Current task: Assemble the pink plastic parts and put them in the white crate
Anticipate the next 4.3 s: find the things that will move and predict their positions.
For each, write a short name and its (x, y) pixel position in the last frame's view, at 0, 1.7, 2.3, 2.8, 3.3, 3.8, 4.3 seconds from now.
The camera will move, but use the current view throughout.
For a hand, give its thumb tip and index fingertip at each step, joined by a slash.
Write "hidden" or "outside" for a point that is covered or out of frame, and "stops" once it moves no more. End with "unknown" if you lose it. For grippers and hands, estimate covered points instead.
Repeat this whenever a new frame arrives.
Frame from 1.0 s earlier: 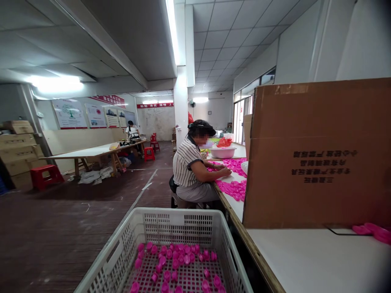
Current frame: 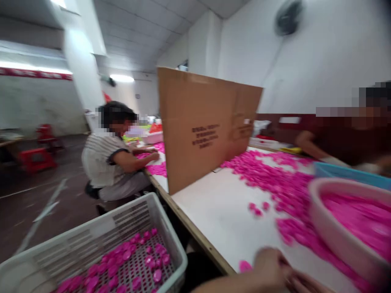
pink plastic disc: hidden hidden (249, 268) (249, 268) (259, 273) (260, 265) (302, 282)
pink plastic cup piece: hidden outside hidden hidden (303, 285) (302, 287) (306, 288)
round pink plastic part: hidden (294, 284) (204, 226) hidden hidden hidden hidden
left hand: (286, 262)/(284, 261) (295, 256)/(290, 255) (208, 213)/(205, 218) (171, 235)/(168, 240) (258, 274)/(255, 271) (262, 273)/(259, 260) (299, 271)/(298, 274)

